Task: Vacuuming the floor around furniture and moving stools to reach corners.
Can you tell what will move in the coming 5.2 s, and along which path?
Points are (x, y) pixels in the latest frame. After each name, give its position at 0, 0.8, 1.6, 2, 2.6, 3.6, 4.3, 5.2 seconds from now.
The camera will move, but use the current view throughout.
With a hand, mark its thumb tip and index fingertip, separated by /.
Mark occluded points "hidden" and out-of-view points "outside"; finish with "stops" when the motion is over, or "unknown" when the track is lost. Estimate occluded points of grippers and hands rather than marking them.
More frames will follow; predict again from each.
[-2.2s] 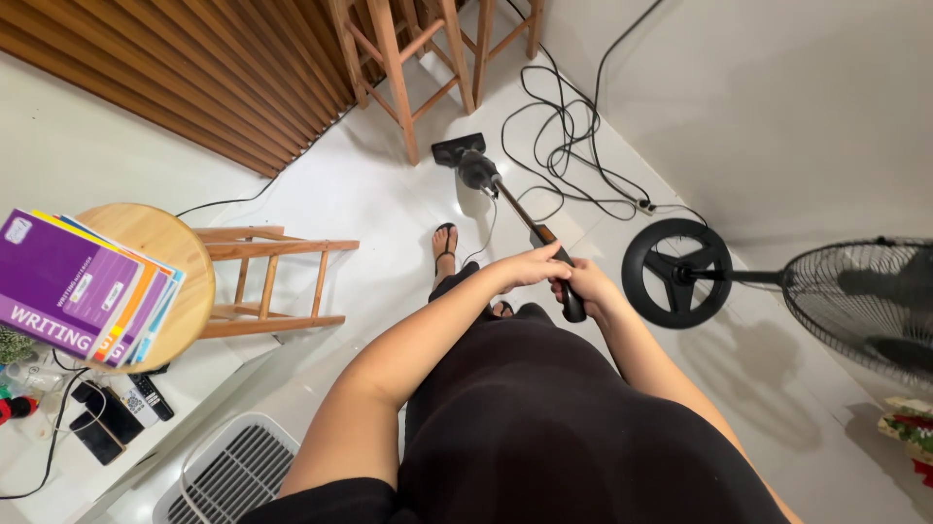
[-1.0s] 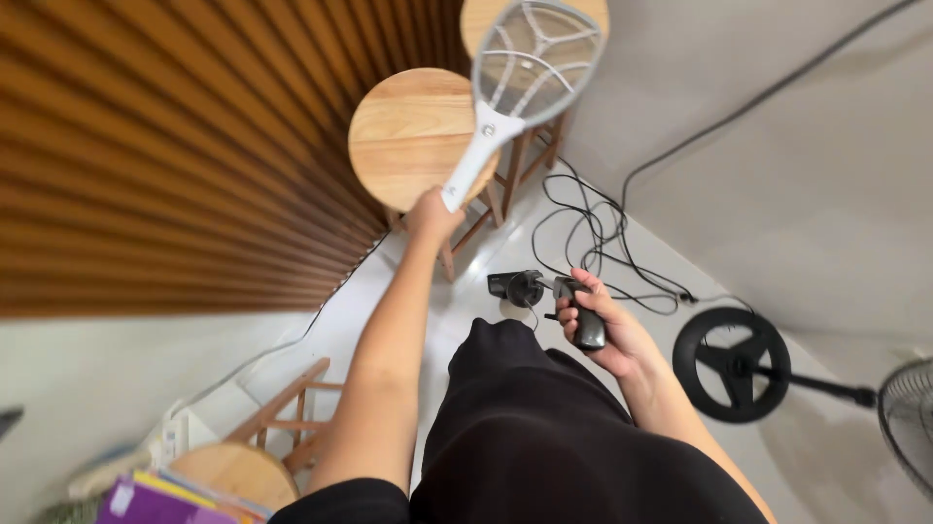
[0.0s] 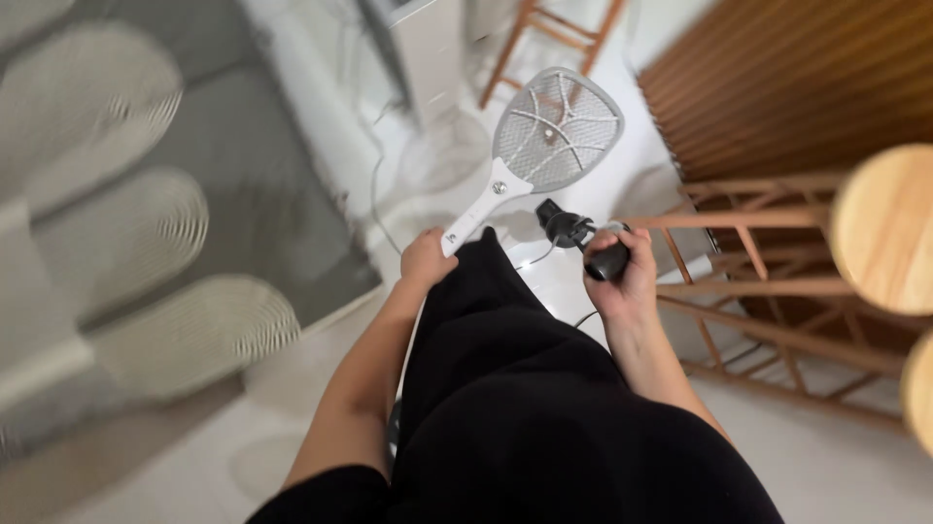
black stick vacuum cleaner: (582, 236) (467, 222) (625, 208) (661, 126) (656, 161) (648, 330) (773, 280) (804, 250)
white electric fly swatter: (529, 162) (178, 230) (211, 190) (211, 190) hidden hidden hidden hidden
wooden stool with streaked round seat: (892, 230) (892, 230) (892, 230) (892, 230) (892, 230) (892, 230) (892, 230) (897, 143)
left hand: (451, 261)/(446, 242) (297, 277)/(250, 297) (533, 211)/(527, 195) (534, 149)/(530, 144) (570, 187)/(565, 188) (598, 295)/(595, 293) (763, 194)/(749, 201) (811, 98)/(803, 115)
right hand: (617, 232)/(635, 234) (507, 215)/(525, 210) (610, 266)/(630, 261) (628, 188)/(647, 180) (635, 249)/(646, 234) (619, 408)/(633, 395) (832, 316)/(826, 324) (820, 300)/(819, 306)

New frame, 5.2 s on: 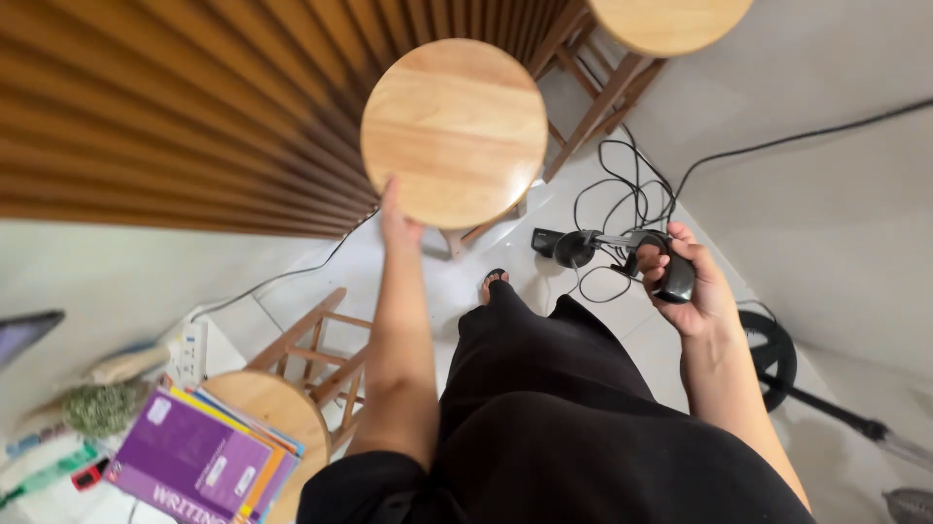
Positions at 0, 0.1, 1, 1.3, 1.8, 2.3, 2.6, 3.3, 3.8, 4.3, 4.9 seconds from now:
black stick vacuum cleaner: (606, 243) (603, 243) (551, 256) (575, 266) (568, 300) (485, 277) (483, 278) (476, 288) (519, 271) (554, 240) (558, 260)
wooden stool with streaked round seat: (453, 134) (414, 171) (343, 253) (359, 246) stops
left hand: (393, 179)/(401, 167) (354, 213)/(368, 198) (299, 299)/(290, 310) (423, 264)/(371, 236) (381, 293)/(339, 260) (361, 313)/(327, 279) (362, 312)/(333, 278) (362, 317)/(329, 284) (377, 300)/(345, 266) (377, 304)/(346, 270) (417, 266)/(395, 233)
right hand: (675, 247)/(672, 231) (673, 241)/(671, 227) (622, 283)/(612, 264) (647, 313)/(633, 270) (632, 365)/(615, 314) (513, 335)/(515, 288) (524, 340)/(521, 290) (516, 339)/(514, 298) (582, 316)/(576, 282) (610, 289)/(607, 258) (604, 314)/(601, 285)

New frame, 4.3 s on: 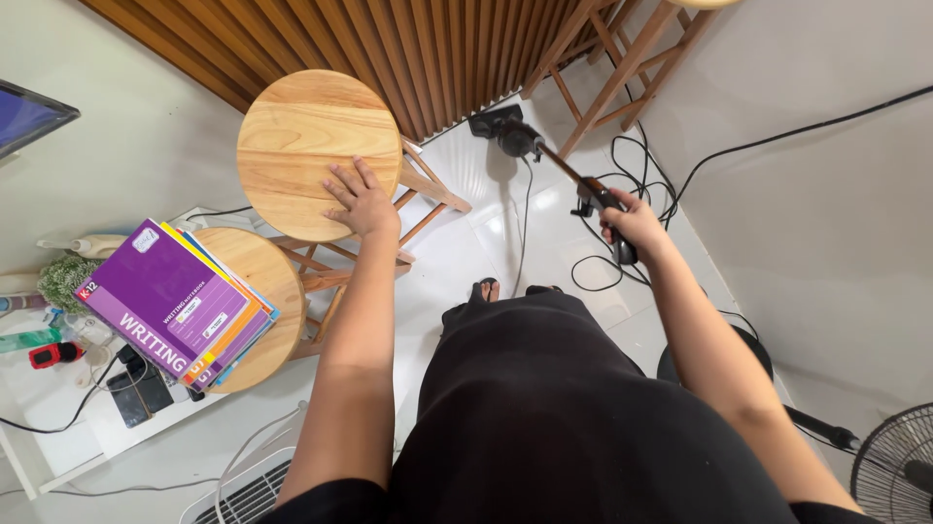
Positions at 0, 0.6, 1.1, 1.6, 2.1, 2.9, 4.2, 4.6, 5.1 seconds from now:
black stick vacuum cleaner: (560, 163) (561, 178) (605, 248) (602, 213) (692, 290) (730, 151) (765, 118) (776, 160) (787, 172)
wooden stool with pale round seat: (627, 58) (627, 58) (627, 58) (627, 58) (627, 58) (627, 58) (601, 37) (551, 141) (593, 267)
left hand: (378, 201)/(355, 158) (423, 174)/(408, 135) (448, 210)/(418, 167) (557, 271)/(545, 240) (745, 336)/(706, 347) (631, 84)/(618, 108) (551, 97)/(549, 86) (541, 216)/(530, 196) (542, 313)/(539, 294)
right hand: (606, 214)/(608, 191) (597, 234)/(598, 213) (650, 334)/(645, 312) (617, 288)/(618, 256) (744, 370)/(736, 342) (740, 206)/(735, 202) (797, 163)/(787, 170) (831, 209)/(814, 202) (872, 217)/(835, 191)

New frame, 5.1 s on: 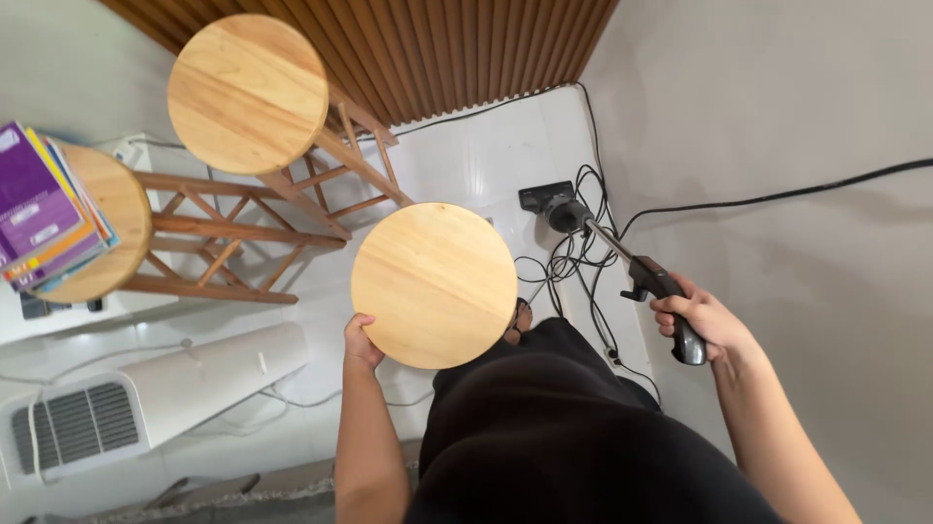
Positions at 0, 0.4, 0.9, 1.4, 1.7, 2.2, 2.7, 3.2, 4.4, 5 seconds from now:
black stick vacuum cleaner: (608, 240) (610, 207) (573, 181) (572, 218) (556, 171) (558, 160) (624, 144) (641, 245) (607, 224) (619, 158)
wooden stool with pale round seat: (433, 285) (448, 253) (440, 260) stops
left hand: (370, 315)/(386, 298) (386, 283)/(403, 272) (490, 262)/(427, 220) (494, 258)/(429, 214) (492, 257)/(426, 213) (490, 260)/(426, 216) (488, 258)/(424, 213) (491, 257)/(428, 214) (437, 256)/(377, 241) (380, 273)/(401, 271)
right hand: (660, 305)/(650, 271) (672, 244)/(652, 220) (620, 233)/(613, 214) (609, 288)/(604, 267) (590, 229)/(588, 214) (598, 212)/(600, 195) (670, 197)/(676, 176) (698, 313)/(692, 284) (650, 283)/(649, 255) (662, 220)/(672, 198)

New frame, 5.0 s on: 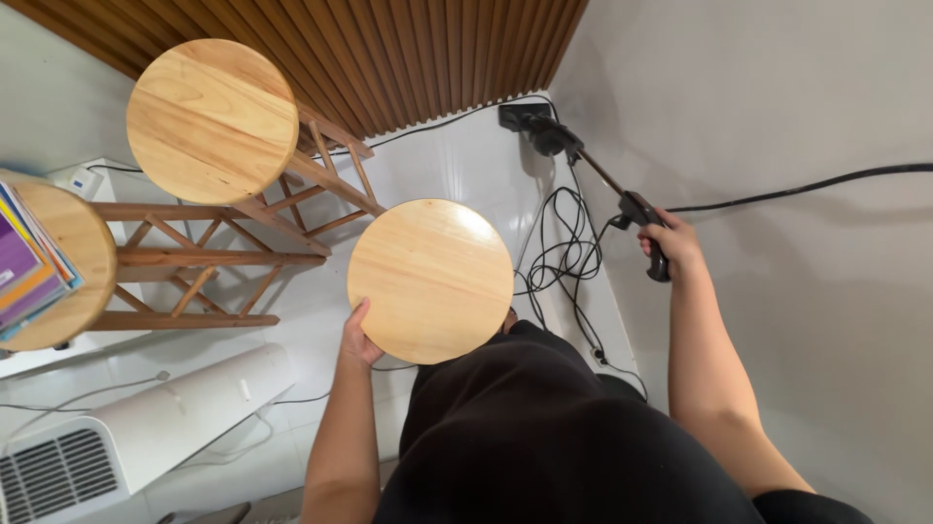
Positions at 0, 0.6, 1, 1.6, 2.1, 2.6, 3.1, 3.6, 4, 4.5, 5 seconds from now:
black stick vacuum cleaner: (598, 169) (605, 211) (655, 283) (644, 221) (631, 200) (657, 194) (608, 229) (517, 202) (495, 194) (513, 207) (534, 206)
wooden stool with pale round seat: (430, 281) (458, 269) (504, 230) (524, 101) (504, 80) (507, 74) outside stops
left hand: (366, 297)/(388, 293) (394, 297)/(406, 277) (443, 254)/(451, 233) (456, 128)/(465, 107) (441, 93)/(453, 88) (449, 110)/(441, 113) (499, 149)/(503, 92) (497, 143)/(509, 94) (495, 139)/(506, 91) (495, 135)/(505, 85) (488, 75)/(535, 42)
right hand: (642, 229)/(650, 206) (650, 284)/(656, 259) (708, 356)/(708, 332) (681, 289)/(688, 270) (671, 271)/(677, 257) (747, 240)/(728, 239) (682, 288)/(669, 291) (528, 251)/(544, 250) (476, 244)/(495, 240) (498, 253)/(515, 249) (507, 254)/(523, 255)

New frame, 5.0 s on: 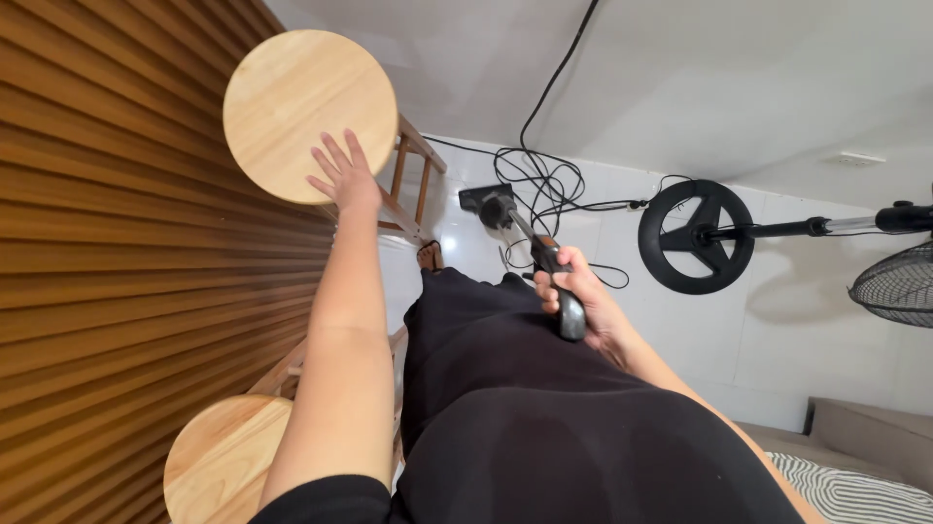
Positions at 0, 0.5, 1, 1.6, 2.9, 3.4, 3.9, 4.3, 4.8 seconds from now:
black stick vacuum cleaner: (522, 226) (505, 195) (500, 226) (487, 255) (538, 364) (577, 417) (529, 334) (506, 280) (498, 265)
left hand: (353, 188)/(345, 129) (349, 177)/(336, 114) (422, 232)/(383, 188) (479, 305)/(494, 315) (559, 405)/(560, 430) (634, 488)/(626, 503) (552, 388)/(550, 399) (520, 335)/(516, 351) (500, 307)/(494, 325)
right hand: (557, 277)/(563, 261) (512, 252)/(519, 226) (508, 275)/(515, 276) (497, 306)/(498, 310) (555, 425)/(556, 419) (610, 502)/(597, 461) (541, 403)/(538, 379) (508, 341)/(508, 325) (486, 318)/(489, 307)

